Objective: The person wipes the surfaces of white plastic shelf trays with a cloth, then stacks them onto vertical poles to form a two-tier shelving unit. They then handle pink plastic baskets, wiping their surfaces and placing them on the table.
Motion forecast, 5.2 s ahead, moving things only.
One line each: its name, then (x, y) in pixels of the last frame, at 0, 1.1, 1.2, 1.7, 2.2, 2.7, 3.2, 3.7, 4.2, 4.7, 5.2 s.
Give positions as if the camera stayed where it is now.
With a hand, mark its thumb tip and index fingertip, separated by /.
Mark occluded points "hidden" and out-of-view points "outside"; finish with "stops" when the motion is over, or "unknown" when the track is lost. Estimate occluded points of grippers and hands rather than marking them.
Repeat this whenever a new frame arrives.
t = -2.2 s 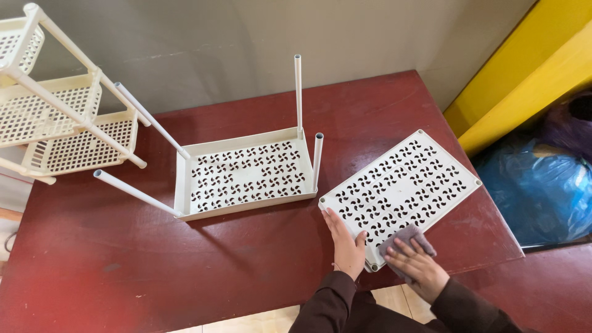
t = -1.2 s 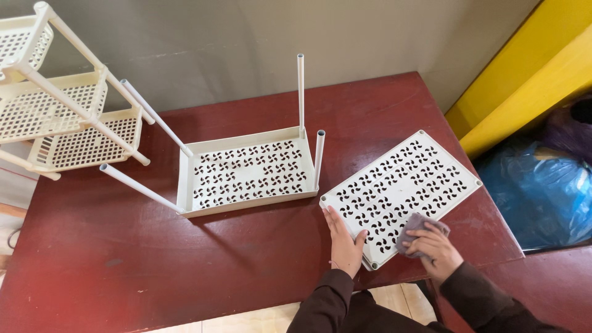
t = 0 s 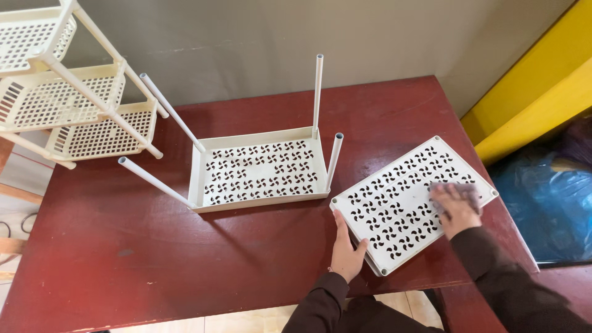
grey-purple cloth: (455, 196) (424, 167) (423, 163) (423, 161) (398, 171) (355, 200) (403, 173) (438, 161) (403, 174) (396, 183) (435, 168)
left hand: (366, 241)/(334, 211) (369, 246)/(345, 213) (370, 246)/(347, 213) (368, 247)/(345, 214) (366, 247)/(344, 214) (368, 247)/(330, 209) (371, 249)/(336, 209) (371, 246)/(333, 210) (371, 245)/(336, 207) (372, 244)/(333, 207) (371, 245)/(332, 211)
right hand: (441, 213)/(431, 191) (416, 179)/(407, 157) (412, 174)/(406, 156) (414, 169)/(404, 150) (393, 187)/(382, 172) (353, 219)/(337, 200) (404, 188)/(383, 173) (423, 174)/(417, 152) (398, 192)/(387, 171) (391, 197)/(378, 175) (422, 178)/(416, 157)

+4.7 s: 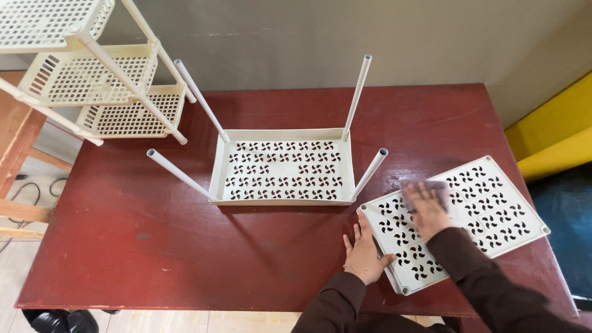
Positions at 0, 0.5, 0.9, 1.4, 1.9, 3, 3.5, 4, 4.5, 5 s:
grey-purple cloth: (426, 196) (471, 185) (408, 216) (397, 212) (485, 167) (409, 242) (459, 232) (524, 232) (516, 221) (463, 219)
left hand: (394, 259)/(356, 214) (393, 259)/(354, 218) (390, 260)/(353, 221) (394, 260)/(356, 221) (391, 259)/(356, 221) (396, 266)/(382, 216) (406, 278)/(383, 220) (408, 280)/(384, 218) (407, 272)/(381, 216) (410, 275)/(382, 217)
right hand: (418, 210)/(407, 186) (455, 194)/(451, 171) (405, 236)/(389, 213) (391, 229)/(378, 207) (482, 175)/(482, 151) (404, 259)/(392, 240) (446, 251)/(438, 224) (509, 241)/(508, 218) (503, 234)/(500, 210) (452, 235)/(446, 212)

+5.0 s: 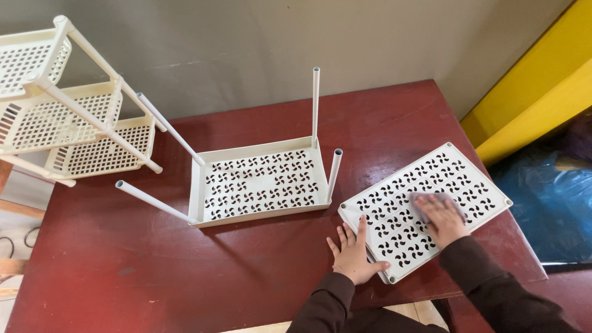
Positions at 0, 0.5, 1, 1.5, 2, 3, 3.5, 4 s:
white perforated shelf tray: (424, 207) (425, 208) (426, 206) (419, 207) (427, 209) (447, 223) (428, 212) (302, 137)
grey-purple cloth: (435, 206) (392, 198) (460, 171) (498, 189) (517, 200) hidden hidden (446, 229)
left hand: (392, 267)/(359, 216) (391, 269)/(360, 217) (393, 265)/(358, 215) (387, 265)/(356, 216) (386, 238)/(341, 218) (364, 270)/(397, 256) (315, 249)/(347, 250) (111, 214)/(143, 170)
right hand: (428, 222)/(419, 201) (390, 214)/(377, 193) (446, 181)/(443, 161) (503, 199)/(506, 187) (520, 200)/(527, 194) (508, 194)/(501, 199) (523, 190)/(512, 196) (455, 120)/(439, 119)

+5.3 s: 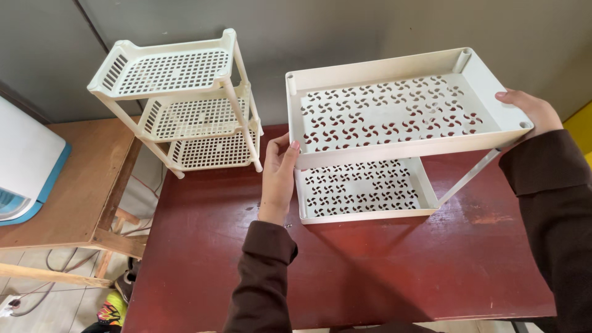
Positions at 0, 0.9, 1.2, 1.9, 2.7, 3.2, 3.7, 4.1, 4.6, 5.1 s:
white perforated shelf tray: (394, 109) (385, 106) (387, 102) (388, 111) (388, 115) (388, 114) (397, 102) (391, 97) (394, 102) (394, 121)
white tray with four upright poles: (363, 185) (363, 185) (363, 185) (363, 185) (363, 185) (363, 185) (366, 177) (358, 167) (360, 172) (372, 199)
left hand: (295, 144)/(295, 137) (292, 141)/(291, 131) (297, 143)/(292, 131) (298, 147)/(288, 128) (296, 148)/(289, 131) (296, 144)/(294, 131) (298, 114)/(300, 110) (381, 137)/(341, 129) (406, 144)/(350, 124) (357, 141)/(339, 117)
right hand: (506, 93)/(495, 97) (505, 97)/(492, 91) (503, 91)/(491, 83) (504, 105)/(487, 96) (520, 119)/(489, 119) (519, 127)/(491, 125) (521, 133)/(496, 120) (467, 147)/(463, 122) (543, 117)/(502, 115) (507, 145)/(464, 147)

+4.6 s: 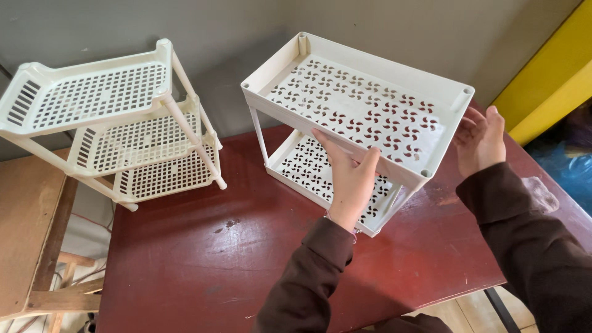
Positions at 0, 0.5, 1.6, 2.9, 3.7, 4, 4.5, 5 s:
white perforated shelf tray: (356, 106) (360, 127) (364, 133) (376, 141) (379, 141) (374, 140) (377, 138) (379, 139)
white tray with four upright poles: (331, 179) (355, 207) (357, 223) (346, 215) (353, 198) stops
left hand: (376, 151)/(315, 135) (326, 154)/(303, 129) (324, 182)/(309, 140) (255, 112)/(267, 109) (396, 169)/(345, 135) (392, 183)/(353, 151) (388, 187)/(361, 157) (395, 186)/(369, 153)
right hand: (496, 107)/(457, 106) (470, 139)/(428, 142) (453, 120)/(416, 135) (487, 85)/(461, 80) (454, 67)/(459, 58) (449, 85)/(448, 84) (455, 88)/(452, 91) (458, 79)/(452, 78)

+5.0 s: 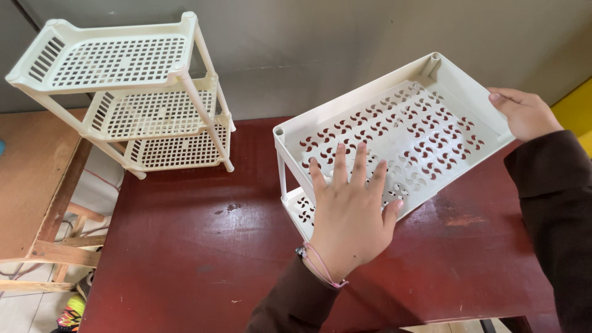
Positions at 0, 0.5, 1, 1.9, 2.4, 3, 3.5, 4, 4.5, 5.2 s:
white perforated shelf tray: (393, 145) (389, 145) (375, 141) (424, 161) (392, 144) (396, 132) (399, 139) (401, 141) (397, 140) (394, 140)
white tray with four upright poles: (353, 199) (350, 209) (339, 212) (375, 227) (353, 205) (367, 206) (360, 208) stops
left hand: (400, 200)/(378, 160) (318, 100)/(291, 86) (290, 122)/(293, 119) (376, 166)/(382, 179) (427, 183)/(398, 192) (424, 159)/(412, 176) (345, 134)/(322, 108) (339, 121)/(317, 91) (313, 78)/(299, 61) (315, 88)/(301, 65)
right hand: (492, 93)/(485, 91) (504, 127)/(516, 99) (479, 93)/(505, 77) (511, 123)/(508, 100) (509, 135)/(519, 109) (490, 132)/(490, 99) (471, 152)/(470, 125) (499, 140)/(492, 119) (481, 91)/(494, 70) (467, 103)/(475, 82)

